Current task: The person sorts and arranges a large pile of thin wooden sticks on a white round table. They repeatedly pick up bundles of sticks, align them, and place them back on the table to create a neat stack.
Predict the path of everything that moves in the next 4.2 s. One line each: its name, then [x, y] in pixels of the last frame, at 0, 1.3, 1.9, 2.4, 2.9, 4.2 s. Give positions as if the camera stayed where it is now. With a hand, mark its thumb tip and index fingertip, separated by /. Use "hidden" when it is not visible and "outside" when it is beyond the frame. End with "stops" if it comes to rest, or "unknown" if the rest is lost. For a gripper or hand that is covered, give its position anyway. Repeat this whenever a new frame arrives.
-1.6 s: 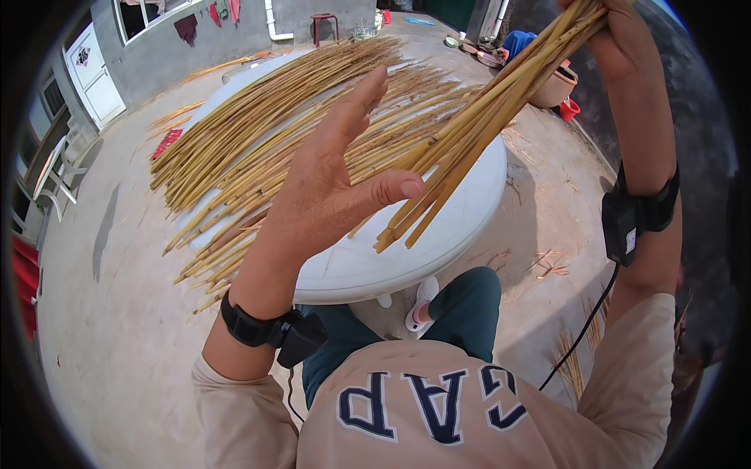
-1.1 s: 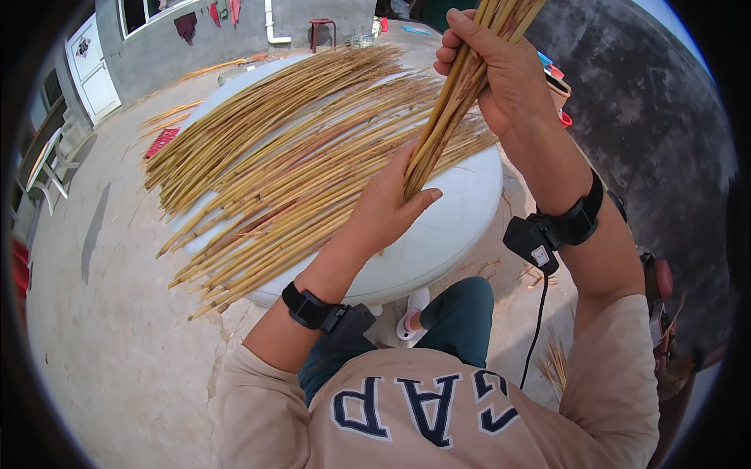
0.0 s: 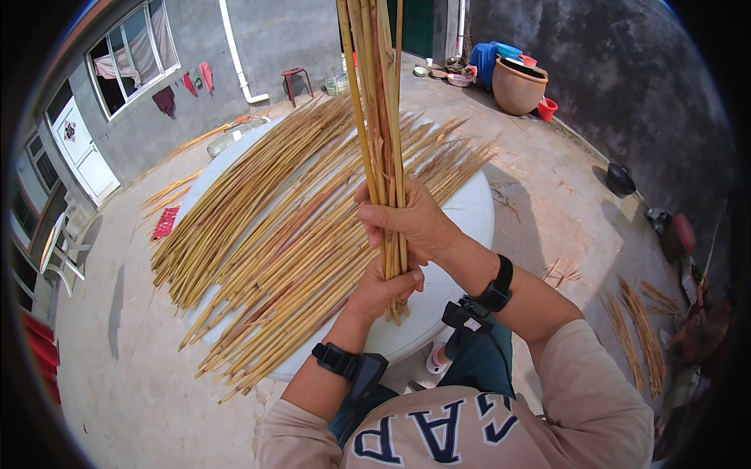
small bundle of dried yellow stalks: [375, 88] [353, 110] [377, 125] [323, 134] [277, 148] [244, 176]
left hand: [420, 276]/[420, 265] [405, 270]/[403, 264] [395, 265]/[392, 261] [340, 254]/[333, 252] [230, 236]/[221, 216] [194, 245]/[179, 221]
right hand: [362, 214]/[360, 200] [362, 213]/[359, 214] [369, 198]/[360, 203] [380, 182]/[361, 196] [372, 191]/[363, 202] [381, 192]/[374, 200]

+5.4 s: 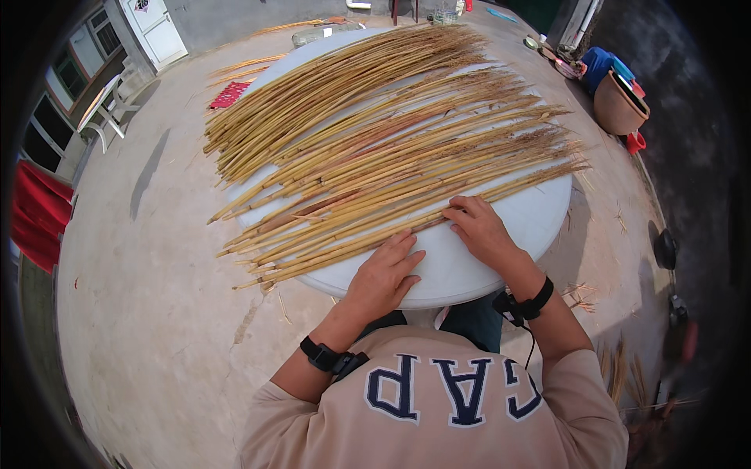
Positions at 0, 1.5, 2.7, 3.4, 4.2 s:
thick bundle of dried yellow stalks: [399, 199] [412, 197] [400, 213] [404, 204] [419, 200]
left hand: [418, 279]/[423, 258] [410, 277]/[416, 237] unknown
right hand: [459, 229]/[452, 213] [458, 282]/[458, 230] [462, 225]/[456, 189] [419, 220]/[409, 181] [486, 226]/[481, 190]

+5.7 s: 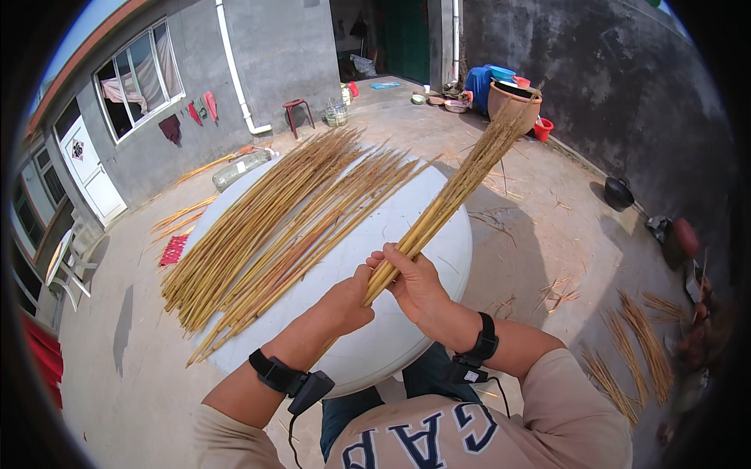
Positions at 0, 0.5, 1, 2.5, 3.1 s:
thick bundle of dried yellow stalks: [417, 237] [331, 26] [266, 115] [288, 159] [296, 184]
left hand: [364, 304]/[370, 273] [344, 105]/[341, 51] [307, 135]/[284, 96] [345, 200]/[302, 149] [338, 219]/[322, 186]
right hand: [392, 242]/[386, 246] outside [222, 102]/[239, 64] [257, 166]/[281, 119] [260, 193]/[272, 128]

